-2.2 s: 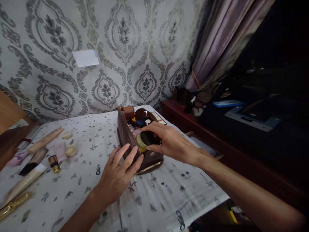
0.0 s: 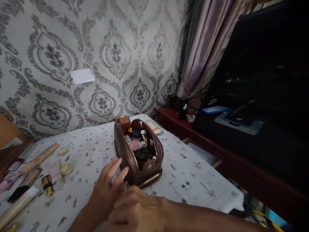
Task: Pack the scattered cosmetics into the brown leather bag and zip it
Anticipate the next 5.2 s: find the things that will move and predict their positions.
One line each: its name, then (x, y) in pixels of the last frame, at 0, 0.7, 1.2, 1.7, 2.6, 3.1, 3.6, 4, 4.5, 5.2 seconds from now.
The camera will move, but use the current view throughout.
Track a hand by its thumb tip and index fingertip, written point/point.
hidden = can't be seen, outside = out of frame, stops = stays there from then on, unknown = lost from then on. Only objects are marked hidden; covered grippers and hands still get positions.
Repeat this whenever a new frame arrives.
small cream jar with yellow lid: (67, 169) (67, 169) (67, 169) (67, 169) (67, 172) (77, 171) (72, 173) (68, 175) stops
small jar with black lid: hidden hidden hidden outside outside outside outside outside outside (79, 176)
left hand: (120, 179)/(126, 169) (82, 176)/(88, 165) (72, 172)/(71, 165) (67, 172)/(65, 162) (70, 173)/(70, 171) (79, 175)/(78, 165) (74, 173)/(73, 168) outside outside (79, 180)/(82, 166)
right hand: outside (78, 177)/(80, 185) (78, 182)/(80, 193) (76, 179)/(81, 190) (72, 181)/(79, 190) (82, 172)/(85, 164) (78, 175)/(83, 168) (77, 176)/(81, 171) (75, 178)/(78, 177) (76, 180)/(79, 173)

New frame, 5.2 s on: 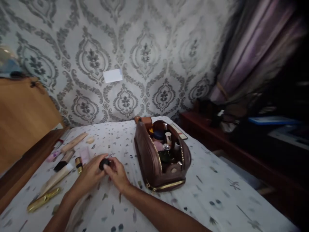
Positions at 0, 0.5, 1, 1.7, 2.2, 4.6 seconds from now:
small jar with black lid: (105, 164) (105, 163) (103, 164) (103, 159) (124, 129) hidden
left hand: (104, 167)/(107, 155) (105, 168)/(102, 155) (106, 170)/(98, 155) (104, 168)/(103, 160) (109, 170)/(109, 164) (115, 179)/(120, 173)
right hand: (103, 166)/(105, 161) (100, 171)/(107, 160) (101, 172)/(105, 160) (101, 164)/(104, 152) (124, 133)/(127, 126) (148, 113)/(149, 113)

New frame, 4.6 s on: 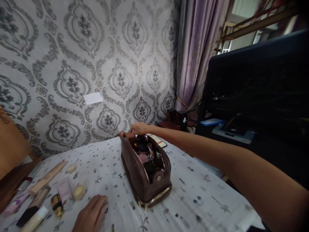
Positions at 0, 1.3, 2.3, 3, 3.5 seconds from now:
small cream jar with yellow lid: (79, 192) (77, 191) (92, 195) stops
left hand: (104, 208)/(109, 199) (78, 195)/(74, 189) (90, 200)/(93, 190) (94, 198)/(93, 189) (95, 200)/(94, 188)
right hand: (130, 129)/(131, 129) (95, 197)/(93, 200) (90, 201)/(89, 189) (94, 190)/(91, 189) (95, 189)/(92, 189)

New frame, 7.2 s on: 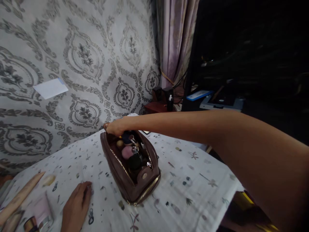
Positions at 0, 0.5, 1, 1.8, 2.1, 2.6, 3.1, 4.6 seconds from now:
small cream jar with yellow lid: (49, 180) (49, 180) (49, 180) (49, 180) (49, 180) hidden hidden (83, 186)
left hand: (89, 188)/(90, 185) (88, 189)/(91, 186) (86, 194)/(90, 186) (83, 194)/(88, 189) (81, 192)/(85, 188) (50, 186)/(51, 180) (54, 178)/(51, 175) (67, 198)/(82, 188)
right hand: (111, 132)/(110, 131) (92, 161)/(92, 166) (66, 229)/(73, 225) (71, 212)/(81, 218) (69, 213)/(78, 218) (71, 212)/(77, 218) (75, 210)/(78, 218) (72, 205)/(73, 193)

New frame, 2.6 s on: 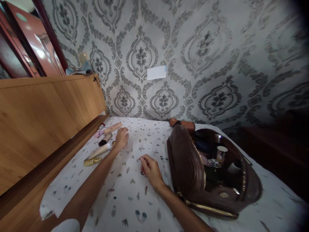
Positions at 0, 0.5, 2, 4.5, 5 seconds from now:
small cream jar with yellow lid: hidden hidden (143, 149) (145, 158) (145, 157)
left hand: (128, 134)/(129, 131) (129, 131)/(128, 128) (146, 149)/(149, 151) (151, 154)/(154, 160) (151, 153)/(153, 160)
right hand: (140, 158)/(140, 164) (141, 159)/(140, 164) (143, 155)/(144, 149) (190, 118)/(193, 116) (197, 117)/(202, 118)

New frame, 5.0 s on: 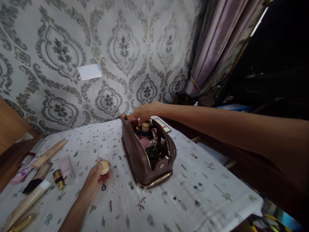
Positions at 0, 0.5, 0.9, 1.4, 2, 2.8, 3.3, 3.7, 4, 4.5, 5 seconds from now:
small cream jar with yellow lid: (104, 167) (101, 170) (99, 173) (102, 171) (114, 151) (113, 139) (142, 129) (144, 132) (145, 133) (147, 137) (147, 137)
left hand: (102, 163)/(109, 168) (101, 166)/(101, 170) (87, 170)/(103, 177) (96, 167)/(105, 171) (95, 163)/(107, 166) (99, 166)/(109, 167) (100, 165)/(110, 167) (102, 166)/(111, 168) stops
right hand: (133, 111)/(136, 110) (104, 179)/(96, 172) (98, 176)/(99, 175) (103, 177)/(103, 172) (115, 160)/(111, 154) (115, 144)/(110, 136) (142, 129)/(139, 127) (145, 136)/(144, 134) (146, 136)/(145, 134) (146, 131)/(146, 131) unknown

